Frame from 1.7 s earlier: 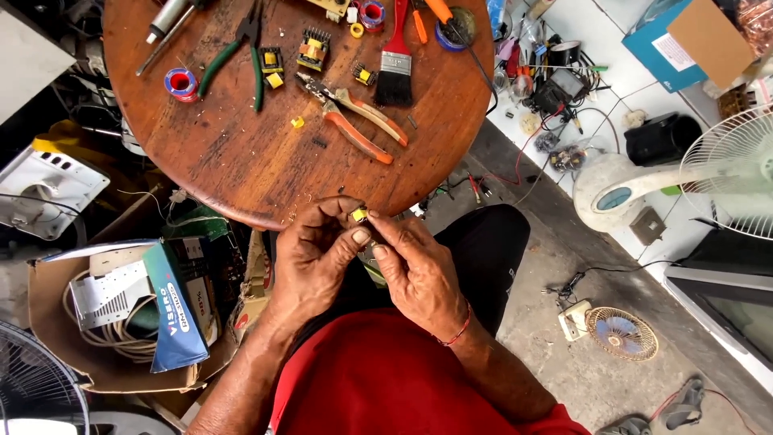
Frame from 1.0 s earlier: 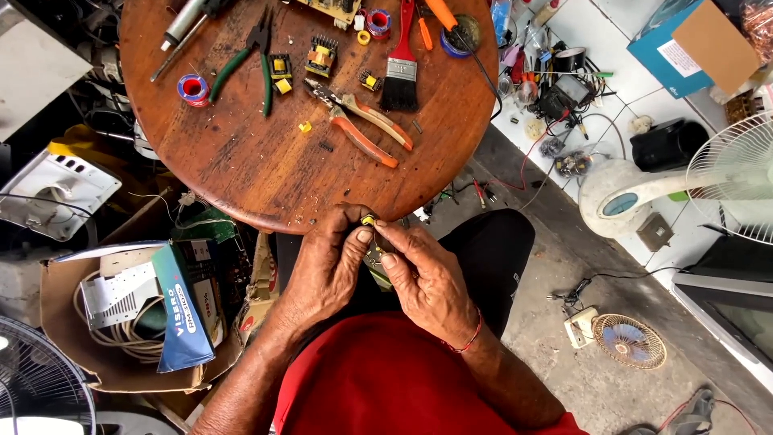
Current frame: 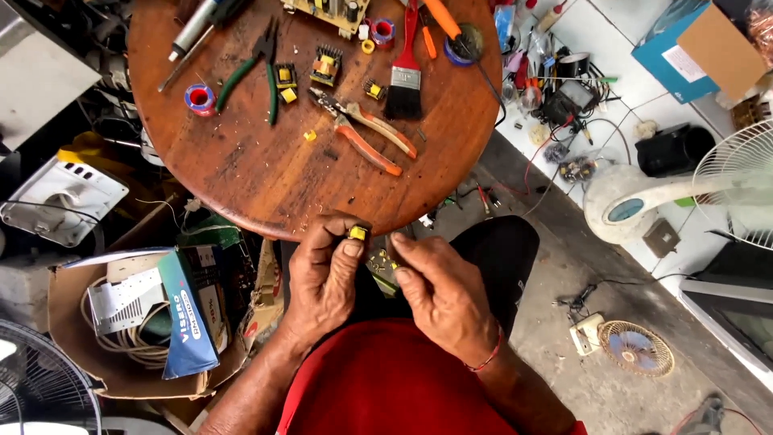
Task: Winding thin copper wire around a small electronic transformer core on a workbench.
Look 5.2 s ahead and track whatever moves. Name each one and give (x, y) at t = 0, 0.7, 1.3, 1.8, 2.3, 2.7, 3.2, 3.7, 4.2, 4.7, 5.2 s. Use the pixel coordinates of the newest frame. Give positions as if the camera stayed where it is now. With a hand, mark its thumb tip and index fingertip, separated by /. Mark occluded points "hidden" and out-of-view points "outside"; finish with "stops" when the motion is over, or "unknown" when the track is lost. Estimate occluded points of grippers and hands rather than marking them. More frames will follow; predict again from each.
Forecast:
small yellow transformer core: (358, 233) (365, 245) (358, 249) (374, 252) (374, 257) (373, 257) (378, 261) (383, 255) (395, 264) (393, 262) (383, 246)
yellow utility knife: (379, 260) (377, 263) (382, 269) (386, 273) (387, 275) (421, 277) (392, 281) (501, 292) (410, 275) (498, 281) (429, 273)
left hand: (350, 239)/(364, 231) (361, 258)/(364, 239) (356, 257)/(365, 248) (371, 258)/(378, 248) (379, 264)/(380, 245) (373, 263)/(378, 252) (380, 268)/(383, 258) (375, 265)/(374, 254) (387, 260)/(398, 258) (388, 270)/(387, 258) (384, 256)/(374, 243)
right hand: (399, 267)/(391, 234) (387, 280)/(381, 247) (440, 271)/(437, 229) (395, 288)/(379, 252) (396, 282)/(378, 252) (425, 289)/(424, 248) (404, 289)/(382, 257) (410, 284)/(388, 261) (417, 281)/(398, 251) (419, 278)/(400, 253) (426, 288)/(427, 236)

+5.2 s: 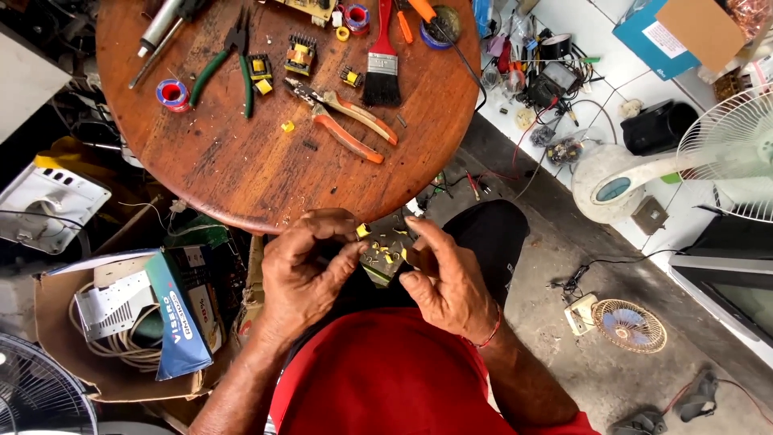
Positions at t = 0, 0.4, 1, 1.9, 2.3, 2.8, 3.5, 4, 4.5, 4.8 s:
small yellow transformer core: (362, 231) (369, 231) (355, 221) (360, 238) (361, 246) (352, 249) (358, 252) (360, 253) (366, 240) (368, 248)
yellow utility knife: (411, 256) hidden hidden hidden hidden (385, 260) (375, 262) (404, 310) (384, 253) (413, 309)
left hand: (364, 241)/(353, 229) (371, 237)/(364, 228) (358, 231)/(351, 212) (365, 251)/(361, 251) (368, 263)/(361, 255) (352, 261)/(347, 260) (364, 268)/(358, 262) (360, 258)/(361, 262) (367, 244)/(365, 223) (375, 248)/(373, 234)
right hand: (409, 272)/(408, 220) (406, 264)/(399, 225) (392, 263)/(391, 219) (383, 264)/(367, 231) (379, 269)/(371, 236) (389, 277)/(382, 231) (376, 276)/(366, 238) (393, 262)/(368, 238) (386, 256)/(372, 226) (409, 261)/(386, 230)

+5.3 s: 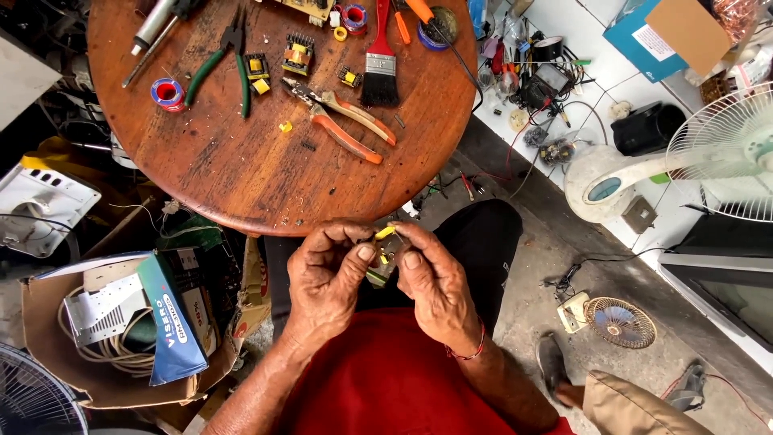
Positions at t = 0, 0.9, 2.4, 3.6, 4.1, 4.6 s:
small yellow transformer core: (368, 240) (365, 233) (374, 230) (365, 227) stops
yellow utility knife: (402, 245) (411, 235) (433, 239) (422, 220) (413, 238) (412, 238)
strip of yellow tape: (384, 232) (387, 224) (407, 221) (400, 207) (377, 217) (391, 225)
left hand: (369, 247)/(367, 230) (362, 234)/(367, 225) (376, 242)/(382, 220) (353, 227)/(361, 211) (367, 232)/(370, 216) (359, 229)/(368, 236)
right hand: (414, 259)/(395, 227) (421, 247)/(404, 213) (435, 247)/(428, 210) (425, 227)/(423, 194) (381, 232)/(380, 208) (375, 233)/(376, 207)

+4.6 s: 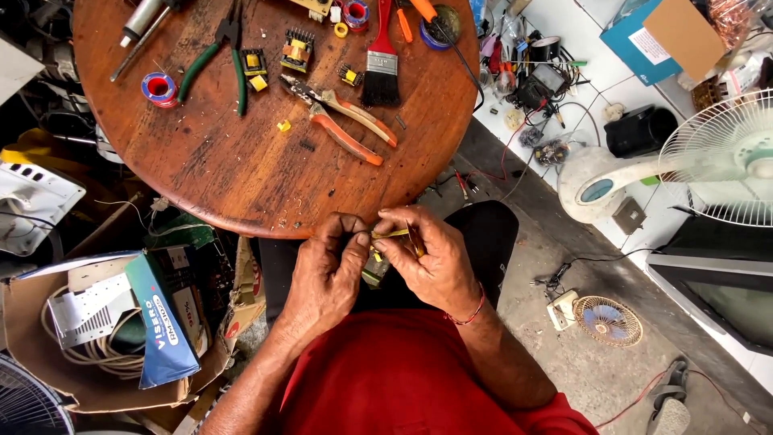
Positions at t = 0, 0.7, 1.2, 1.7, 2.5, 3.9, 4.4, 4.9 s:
small yellow transformer core: (364, 233) (345, 234) (332, 235) (321, 227) (356, 229) (357, 208) (380, 229) (383, 233)
yellow utility knife: (415, 245) (438, 200) (337, 164) (330, 158) stops
strip of yellow tape: (396, 233) (414, 195) (295, 170) (288, 157) stops
thin copper wire: hidden hidden (350, 242) (336, 234) (372, 230) (395, 227) (422, 238) (440, 234)
left hand: (363, 236)/(372, 243) (346, 249)/(355, 262) (337, 243)/(329, 229) (327, 233)/(319, 220) (355, 231)/(346, 217) (350, 208)/(350, 199) (379, 221)/(374, 211) (380, 233)/(383, 214)
right hand: (379, 240)/(381, 214) (413, 184)/(415, 176) (299, 169)/(277, 142) (340, 249)/(335, 219) (390, 228)/(378, 228) (455, 232)/(447, 230) (498, 233)/(491, 231) (531, 225)/(527, 220)

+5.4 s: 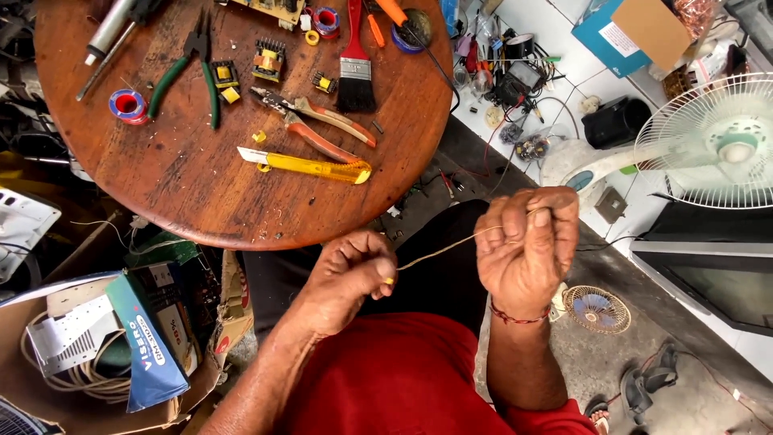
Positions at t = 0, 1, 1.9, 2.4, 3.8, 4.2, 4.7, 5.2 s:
small yellow transformer core: (388, 279) (359, 238) (437, 279) (412, 319) (350, 247) (399, 272) (410, 251) (398, 241)
thin copper wire: (449, 247) (463, 221) (486, 222) (487, 238) (387, 251) (410, 247) (416, 228) (410, 224)
left hand: (389, 270)/(394, 265) (351, 234)/(363, 213) (423, 264)/(452, 254) (409, 325)/(420, 334) (362, 251)/(362, 238) (404, 265)/(402, 221) (407, 260)/(412, 247) (393, 252)/(386, 227)
right hand: (542, 212)/(540, 208) (575, 190)/(570, 188) (541, 180)/(539, 175) (605, 155)/(600, 147) (414, 246)/(404, 257) (421, 227)/(405, 227) (440, 205)/(429, 203) (440, 201)/(430, 201)

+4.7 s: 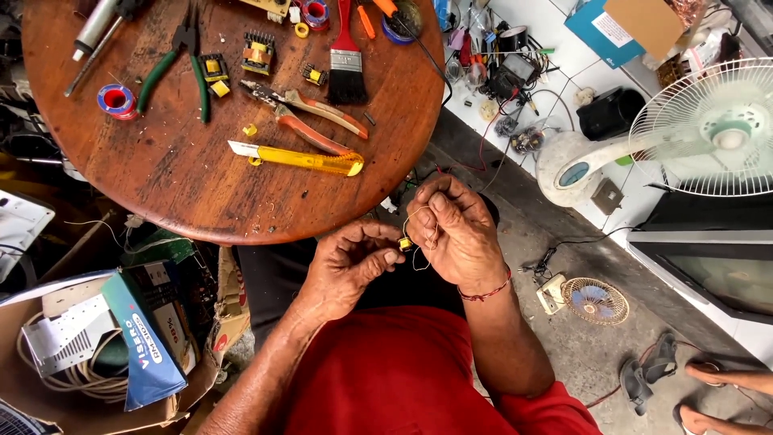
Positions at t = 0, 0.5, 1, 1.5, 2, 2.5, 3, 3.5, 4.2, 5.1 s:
small yellow transformer core: (403, 244) (392, 235) (383, 230) (385, 242) (366, 247) (378, 246) (373, 260) (337, 268) (299, 217) (304, 222)
thin copper wire: (409, 221) (403, 217) (408, 219) (411, 210) (393, 230) (386, 230) (507, 159) (704, 20) hidden hidden
left hand: (401, 253)/(405, 240) (387, 246)/(380, 221) (382, 238)/(371, 216) (385, 246)/(380, 228) (369, 250)/(368, 236) (381, 257)/(377, 247) (370, 269)/(374, 260) (338, 277)/(335, 268) (302, 223)/(290, 207) (301, 229)/(300, 212)
right hand: (433, 197)/(422, 195) (432, 193)/(422, 193) (431, 204)/(420, 200) (439, 202)/(433, 188) (414, 247)/(406, 226) (388, 227)/(386, 226) (510, 186)/(507, 179) (678, 59)/(672, 66) (522, 241)/(526, 245) (490, 186)/(486, 178)

